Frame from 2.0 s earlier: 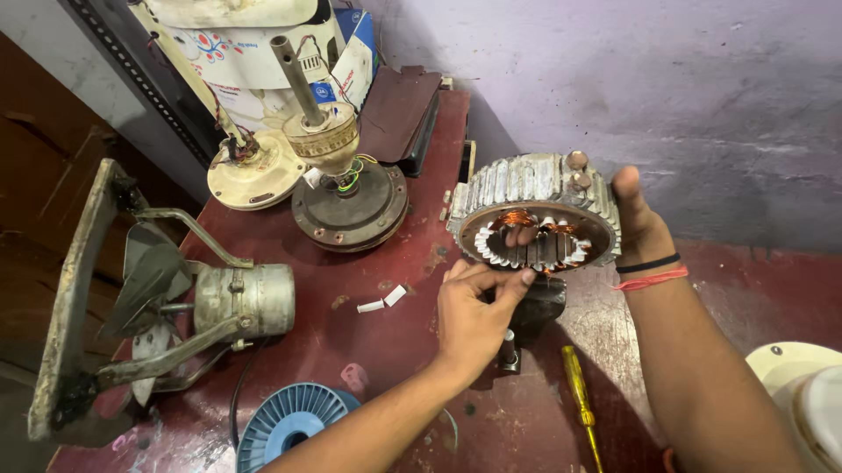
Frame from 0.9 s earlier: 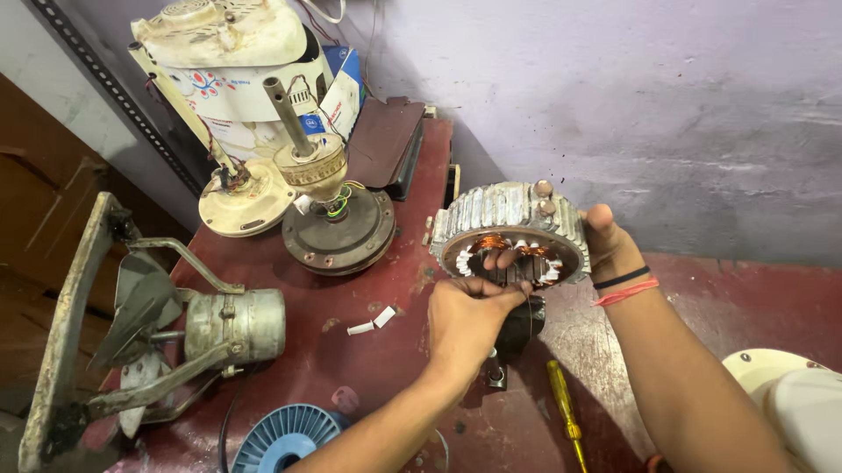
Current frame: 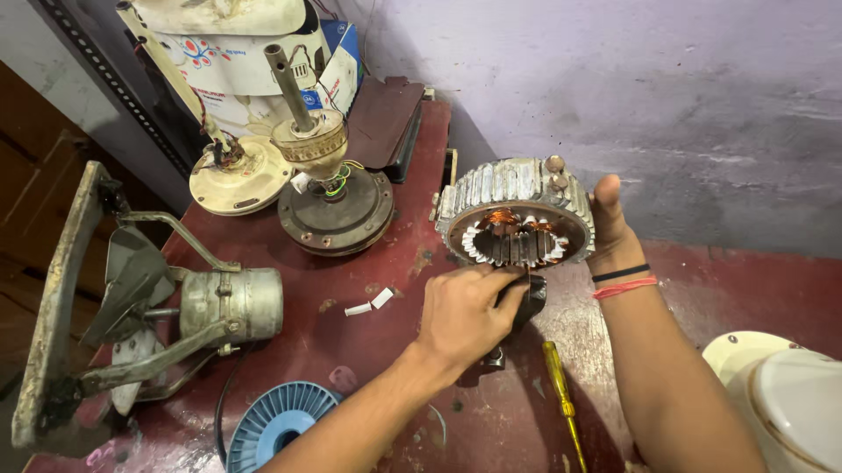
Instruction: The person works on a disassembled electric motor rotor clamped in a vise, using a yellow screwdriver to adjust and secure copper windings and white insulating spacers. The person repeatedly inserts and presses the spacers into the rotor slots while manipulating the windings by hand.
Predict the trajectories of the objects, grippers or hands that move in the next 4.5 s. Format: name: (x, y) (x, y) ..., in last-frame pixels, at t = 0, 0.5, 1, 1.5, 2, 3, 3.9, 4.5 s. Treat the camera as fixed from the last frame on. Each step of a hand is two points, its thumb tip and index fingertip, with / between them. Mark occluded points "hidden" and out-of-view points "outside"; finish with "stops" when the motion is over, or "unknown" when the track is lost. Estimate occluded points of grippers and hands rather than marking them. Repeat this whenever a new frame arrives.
thin copper winding wire: (528, 273) (528, 274) (528, 280) (516, 289) (502, 306) (527, 294) (530, 270) (525, 273)
left hand: (526, 287)/(521, 277) (515, 285)/(519, 276) (520, 290)/(524, 281) (476, 304)/(488, 289) (440, 271)/(420, 233) (537, 314)/(508, 308) (526, 261)/(525, 296) (521, 272)/(519, 290)
right hand: (616, 184)/(527, 183) (614, 182)/(531, 184) (627, 188)/(530, 184) (608, 262)/(603, 254) (511, 312)/(537, 292) (530, 265)/(534, 226) (539, 276)/(541, 230) (535, 277)/(534, 224)

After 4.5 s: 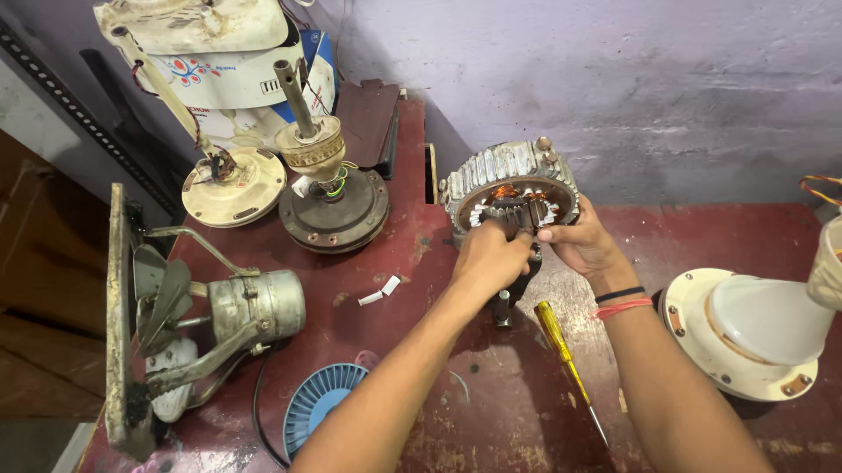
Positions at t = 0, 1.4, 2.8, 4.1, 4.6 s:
thin copper winding wire: (531, 234) (540, 253) (522, 241) (532, 272) (540, 287)
left hand: (529, 233)/(528, 250) (546, 265)/(536, 276) (512, 268)/(521, 238) (505, 273)/(520, 242) (519, 269)/(528, 246)
right hand: (541, 235)/(532, 192) (537, 229)/(532, 192) (524, 233)/(532, 192) (537, 287)/(565, 263) (543, 294)/(550, 288)

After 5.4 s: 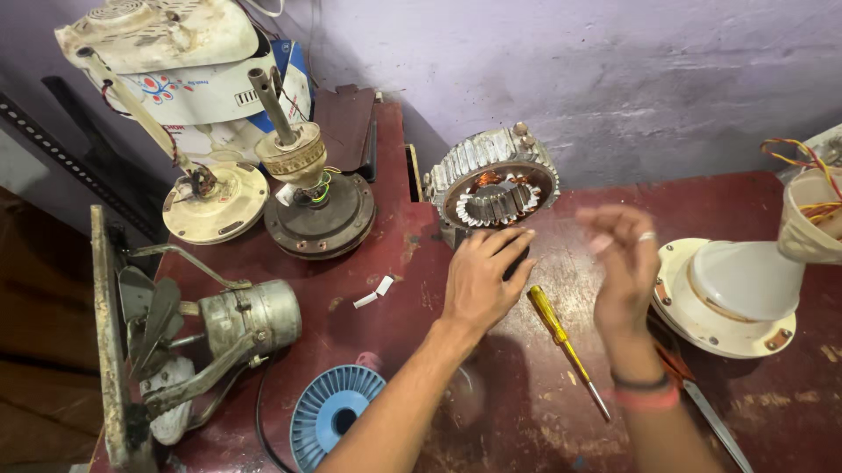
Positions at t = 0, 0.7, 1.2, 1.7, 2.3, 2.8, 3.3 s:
thin copper winding wire: (546, 234) (527, 240) (530, 247) (533, 263) (497, 283) (528, 237) (529, 252)
left hand: (532, 262)/(530, 234) (534, 259)/(530, 249) (535, 260)/(531, 257) (549, 302)/(544, 299) (488, 345)/(464, 338) (552, 251)/(524, 242) (541, 272)/(536, 274)
right hand: (598, 236)/(600, 216) (511, 218)/(522, 152) (515, 221)/(524, 158) (515, 220)/(509, 173) stops

